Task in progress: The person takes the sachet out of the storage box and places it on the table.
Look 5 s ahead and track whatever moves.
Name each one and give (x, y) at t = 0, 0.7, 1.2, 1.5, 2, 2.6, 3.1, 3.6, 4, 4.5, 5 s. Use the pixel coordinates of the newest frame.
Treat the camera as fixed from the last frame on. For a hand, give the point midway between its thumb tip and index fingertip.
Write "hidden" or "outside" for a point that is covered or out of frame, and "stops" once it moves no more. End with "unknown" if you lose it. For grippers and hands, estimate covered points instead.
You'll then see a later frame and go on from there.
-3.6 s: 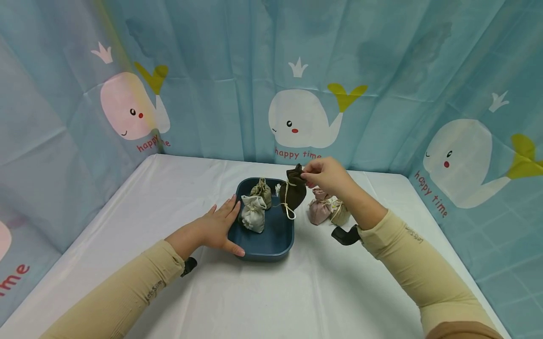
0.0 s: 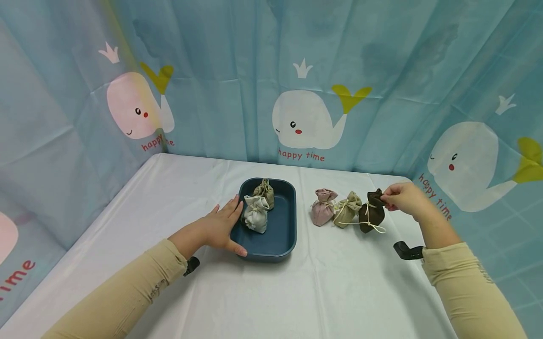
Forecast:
right hand: (379, 201) (376, 206) (375, 208) (377, 209) (378, 208) (375, 205) (377, 199) (370, 187) (351, 177) (322, 176) (295, 179)

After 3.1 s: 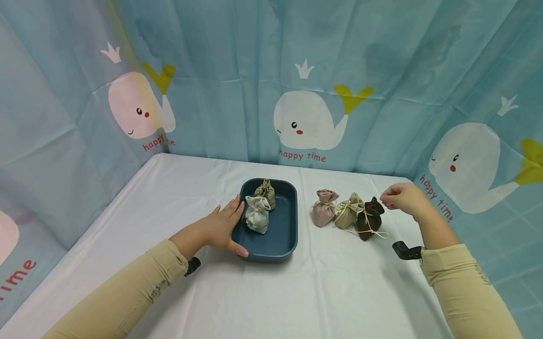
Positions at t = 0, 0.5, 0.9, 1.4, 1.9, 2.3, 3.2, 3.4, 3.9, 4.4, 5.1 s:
white sachet: (257, 215) (257, 215) (257, 215) (257, 215) (257, 215) (257, 215) (257, 215) (257, 215) (256, 215) (255, 214) (265, 206)
right hand: (379, 200) (372, 188) (353, 178) (323, 176) (297, 180) (279, 185) (259, 206) (259, 206) (257, 208) (257, 205) (265, 195)

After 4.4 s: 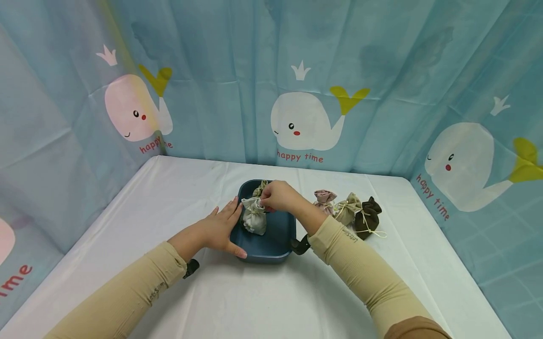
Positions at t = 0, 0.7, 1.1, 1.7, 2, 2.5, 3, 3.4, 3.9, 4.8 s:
white sachet: (254, 216) (263, 207) (279, 202) (305, 198) (316, 202) (325, 213) (326, 224) (328, 227) (329, 228) (331, 225)
right hand: (255, 206) (263, 196) (279, 188) (307, 183) (318, 188) (328, 201) (330, 212) (333, 216) (333, 216) (335, 206)

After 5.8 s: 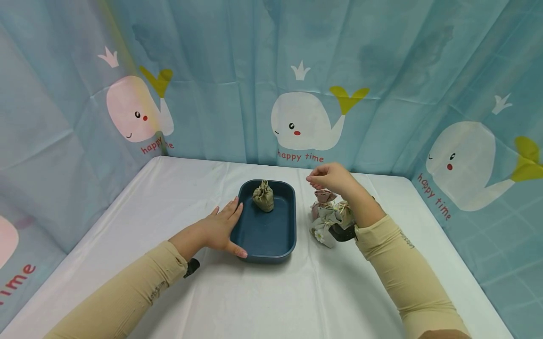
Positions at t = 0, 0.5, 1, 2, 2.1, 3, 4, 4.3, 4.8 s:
khaki sachet: (264, 197) (264, 197) (264, 197) (262, 197) (263, 197) (266, 197) (279, 188) (286, 184) (301, 183)
right hand: (303, 181) (283, 181) (268, 182) (259, 192) (259, 192) (266, 188) (280, 175) (288, 171) (307, 168)

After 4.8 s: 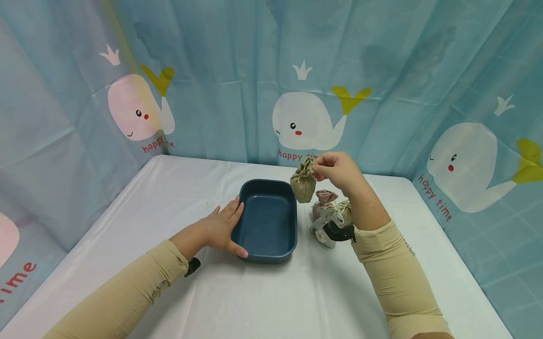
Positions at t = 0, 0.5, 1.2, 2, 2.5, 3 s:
khaki sachet: (303, 183) (327, 188) (356, 206) (364, 227) (356, 236) (353, 236)
right hand: (308, 168) (333, 173) (367, 191) (374, 216) (365, 224) (361, 223)

